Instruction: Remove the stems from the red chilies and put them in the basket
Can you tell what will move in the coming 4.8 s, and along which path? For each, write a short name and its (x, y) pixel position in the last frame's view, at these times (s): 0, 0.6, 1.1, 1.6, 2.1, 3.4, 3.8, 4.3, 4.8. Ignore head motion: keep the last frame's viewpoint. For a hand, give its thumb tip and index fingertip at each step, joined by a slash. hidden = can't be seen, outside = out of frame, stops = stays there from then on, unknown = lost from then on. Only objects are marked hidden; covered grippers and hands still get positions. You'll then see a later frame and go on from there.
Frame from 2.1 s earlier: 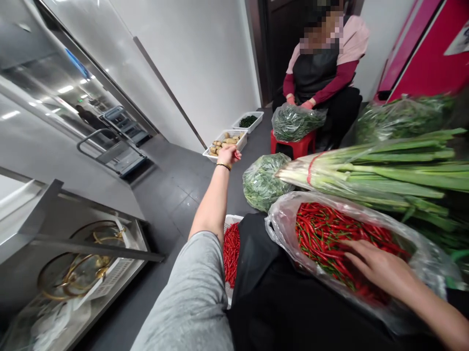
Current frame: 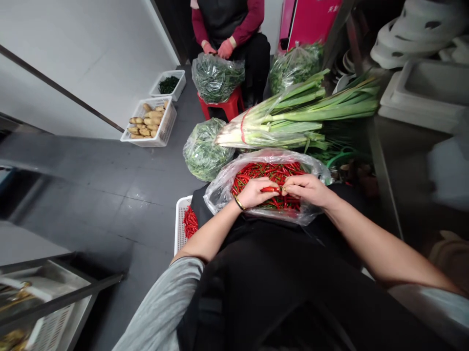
handful of red chilies: (269, 189) (261, 181) (257, 187) (247, 189) (261, 186) (261, 189) (241, 181) (261, 184) (253, 197)
left hand: (277, 193)/(275, 191) (270, 186)/(265, 184) (273, 195)/(269, 196) (260, 191)/(260, 196) (277, 194)/(268, 194) (274, 197)/(267, 193) (253, 187)/(248, 191) (273, 191)/(262, 188) (264, 194)/(265, 199)
right hand: (285, 186)/(282, 193) (272, 184)/(272, 183) (277, 187)/(279, 196) (274, 188)/(282, 188) (273, 180)/(277, 185) (273, 193)/(276, 198) (278, 209)/(274, 206) (277, 186)/(272, 187) (271, 191)/(267, 191)

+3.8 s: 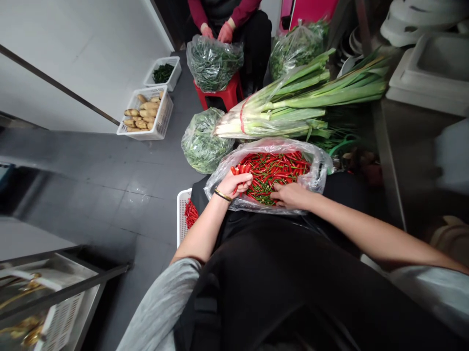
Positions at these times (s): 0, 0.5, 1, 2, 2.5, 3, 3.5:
handful of red chilies: (240, 171) (260, 173) (252, 187) (254, 181) (257, 176) stops
left hand: (253, 177)/(248, 181) (273, 180)/(262, 178) (264, 184)/(265, 189) (265, 191)/(262, 186) (272, 179)/(263, 182) (270, 182)/(265, 183) (273, 182)/(268, 181)
right hand: (278, 199)/(274, 196) (277, 175)/(272, 176) (271, 180)/(267, 181) (287, 174)/(290, 174) (285, 178)/(287, 178) (277, 192)/(277, 195) (276, 182)/(280, 184)

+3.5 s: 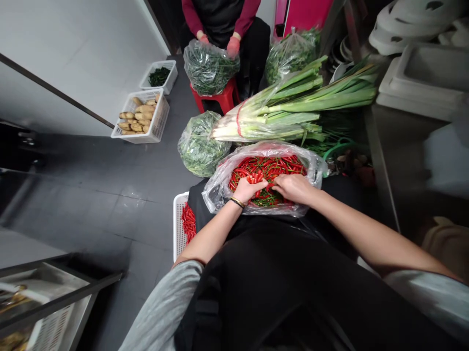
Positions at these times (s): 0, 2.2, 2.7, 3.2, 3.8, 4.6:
handful of red chilies: (255, 178) (200, 201) hidden hidden hidden hidden
handful of red chilies: hidden hidden hidden hidden (242, 181) (237, 192)
left hand: (270, 186)/(266, 185) (207, 200)/(208, 203) (178, 241)/(169, 242) (269, 206)/(267, 203) (249, 183)/(246, 186) (243, 186)/(244, 194)
right hand: (274, 186)/(278, 187) (269, 172)/(264, 174) unknown

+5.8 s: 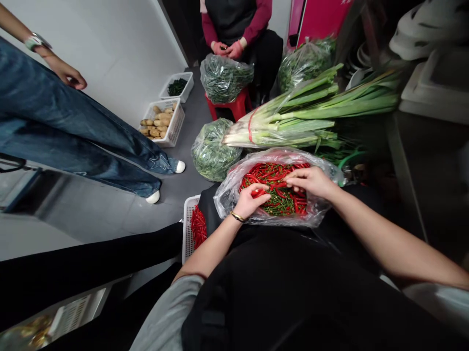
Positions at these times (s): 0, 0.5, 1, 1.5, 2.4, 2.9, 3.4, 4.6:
handful of red chilies: (258, 193) (270, 208) (251, 191) (265, 210) (252, 204) (245, 205) (250, 199) (263, 208)
left hand: (274, 200)/(269, 195) (282, 214)/(280, 217) (267, 201)/(264, 197) (273, 210)/(268, 214) (261, 200)/(262, 204) (252, 203)/(256, 202) (264, 198)/(255, 203) (277, 212)/(265, 214)
right hand: (284, 182)/(281, 182) (278, 200)/(276, 201) (278, 189)/(280, 189) (277, 196)/(279, 196) (273, 197)/(275, 196) (283, 185)/(285, 185) (284, 185)/(280, 183) (278, 204)/(280, 208)

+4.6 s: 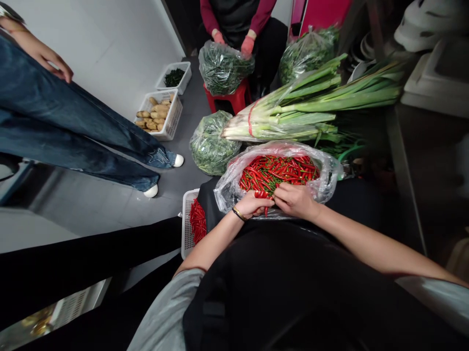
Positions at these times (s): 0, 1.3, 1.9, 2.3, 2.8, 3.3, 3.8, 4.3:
handful of red chilies: (262, 200) (269, 205) (253, 195) (263, 189) (266, 195) (252, 192) (261, 187) (245, 188)
left hand: (276, 203)/(264, 205) (282, 217)/(273, 217) (263, 195)/(262, 197) (279, 193)/(270, 195) (279, 203)/(270, 205) (265, 194)/(259, 199) (273, 189)/(269, 191) (258, 189)/(255, 189)
right hand: (277, 195)/(279, 200) (275, 206)/(283, 210) (271, 174)/(274, 175) (270, 188)/(273, 193) (274, 187)/(280, 197) (272, 173)/(271, 167) (269, 178)/(273, 184) (274, 188)/(278, 191)

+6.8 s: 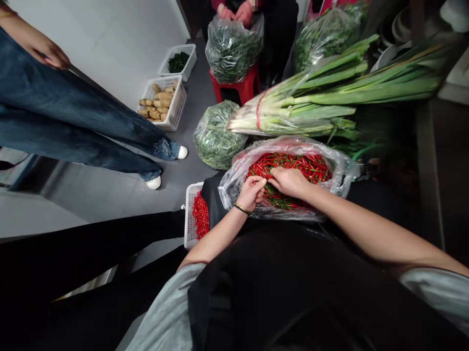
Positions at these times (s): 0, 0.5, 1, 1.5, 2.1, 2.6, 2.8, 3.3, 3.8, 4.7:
handful of red chilies: (259, 181) (270, 199) (276, 189) (281, 181) (277, 182) (273, 176) (283, 186) (264, 187) (274, 178) (269, 179)
left hand: (267, 180)/(262, 182) (273, 189)/(267, 195) (292, 194)/(283, 193) (298, 182)/(289, 188) (285, 174)/(283, 189) (295, 180)/(284, 189) (299, 193)/(291, 191) (272, 175)/(275, 179) (293, 184)/(284, 184) (284, 179)/(280, 185)
right hand: (268, 181)/(270, 178) (279, 211)/(286, 216) (281, 167)/(284, 173) (287, 160)/(287, 163) (292, 177)/(289, 182) (302, 173)/(310, 181) (292, 181)/(303, 190) (312, 188)/(315, 186) (308, 185)/(311, 189) (304, 188)/(311, 187)

